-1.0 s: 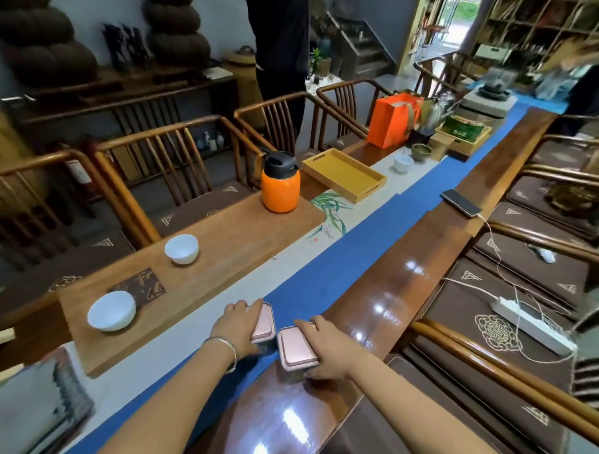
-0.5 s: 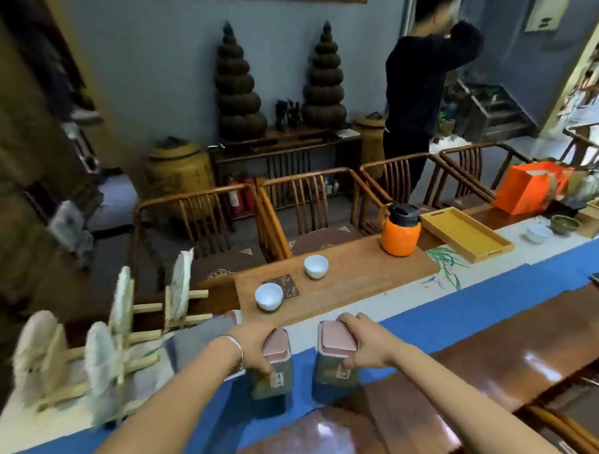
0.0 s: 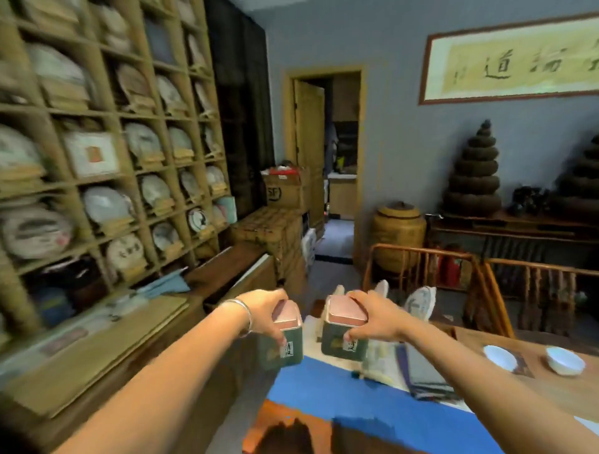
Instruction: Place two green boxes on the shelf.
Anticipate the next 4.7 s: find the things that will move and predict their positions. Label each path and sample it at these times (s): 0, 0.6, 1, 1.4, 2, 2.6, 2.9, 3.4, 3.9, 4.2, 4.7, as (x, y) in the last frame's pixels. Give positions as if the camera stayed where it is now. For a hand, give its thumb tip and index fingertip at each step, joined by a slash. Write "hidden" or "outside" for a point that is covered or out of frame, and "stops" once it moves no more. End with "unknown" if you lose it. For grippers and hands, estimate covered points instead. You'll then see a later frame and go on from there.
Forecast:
green tea tin with pink lid: (282, 337) outside outside outside outside outside outside outside outside stops
green tea tin with pink lid: (344, 329) outside outside outside outside outside outside outside outside outside outside
left hand: (287, 345)/(284, 303) outside outside outside outside outside outside outside outside outside outside
right hand: (342, 336)/(344, 296) outside outside outside outside outside outside outside outside outside outside

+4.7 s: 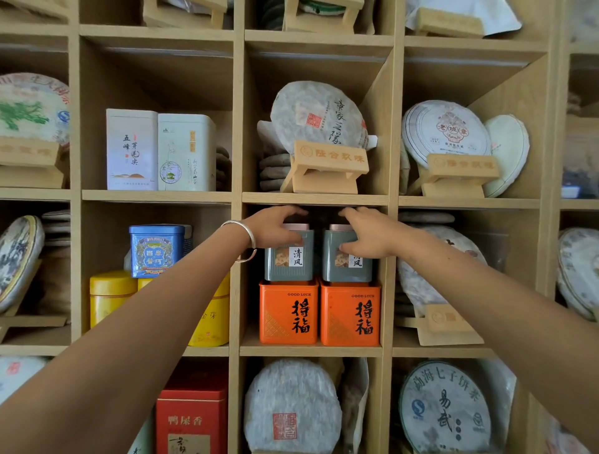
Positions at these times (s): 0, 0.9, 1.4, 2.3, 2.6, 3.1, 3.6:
left hand: (302, 239)/(305, 211) (272, 330)/(251, 298) (274, 337)/(267, 311) (278, 336)/(264, 309) (280, 336)/(268, 309) (285, 340)/(263, 304) (286, 337)/(265, 304)
right hand: (338, 248)/(342, 216) (298, 346)/(304, 321) (299, 343)/(308, 314) (297, 338)/(307, 322) (293, 341)/(306, 321) (287, 344)/(306, 315) (282, 344)/(312, 312)

